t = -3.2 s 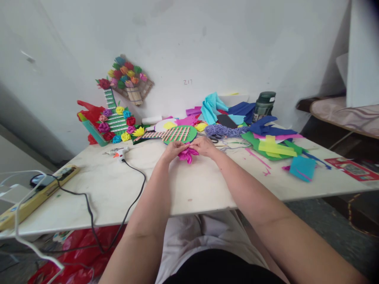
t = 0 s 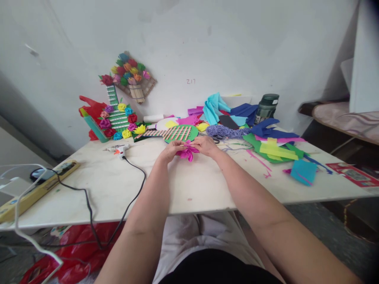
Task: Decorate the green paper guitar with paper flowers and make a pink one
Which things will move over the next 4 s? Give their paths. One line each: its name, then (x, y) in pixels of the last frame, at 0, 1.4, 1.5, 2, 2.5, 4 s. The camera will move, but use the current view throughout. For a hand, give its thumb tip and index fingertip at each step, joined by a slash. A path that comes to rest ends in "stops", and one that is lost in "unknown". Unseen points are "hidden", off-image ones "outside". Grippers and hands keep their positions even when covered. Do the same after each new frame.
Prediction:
pink paper flower: (188, 151) (186, 150) (186, 149) (186, 142) (191, 144) (190, 151)
thin wooden stick: (194, 144) (196, 142) (195, 141) (198, 135) (199, 134) (196, 137)
left hand: (188, 148)/(187, 147) (187, 147)/(185, 142) (186, 146)/(185, 141) (184, 142)/(181, 136) (190, 144)/(187, 135) (189, 142)/(185, 143)
right hand: (191, 145)/(189, 146) (195, 143)/(194, 143) (196, 143)/(195, 143) (197, 139)/(199, 143) (198, 138)/(200, 142) (196, 141)/(196, 144)

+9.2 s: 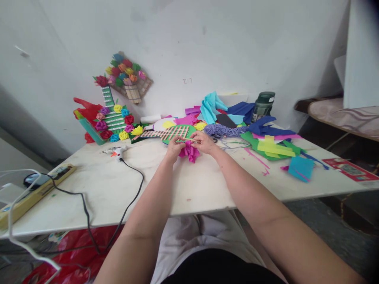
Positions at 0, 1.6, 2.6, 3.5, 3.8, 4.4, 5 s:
left hand: (187, 145)/(183, 140) (190, 148)/(188, 146) (190, 149)/(189, 148) (187, 145)/(186, 146) (187, 145)/(188, 146) (189, 145)/(188, 146) (184, 142)/(186, 142)

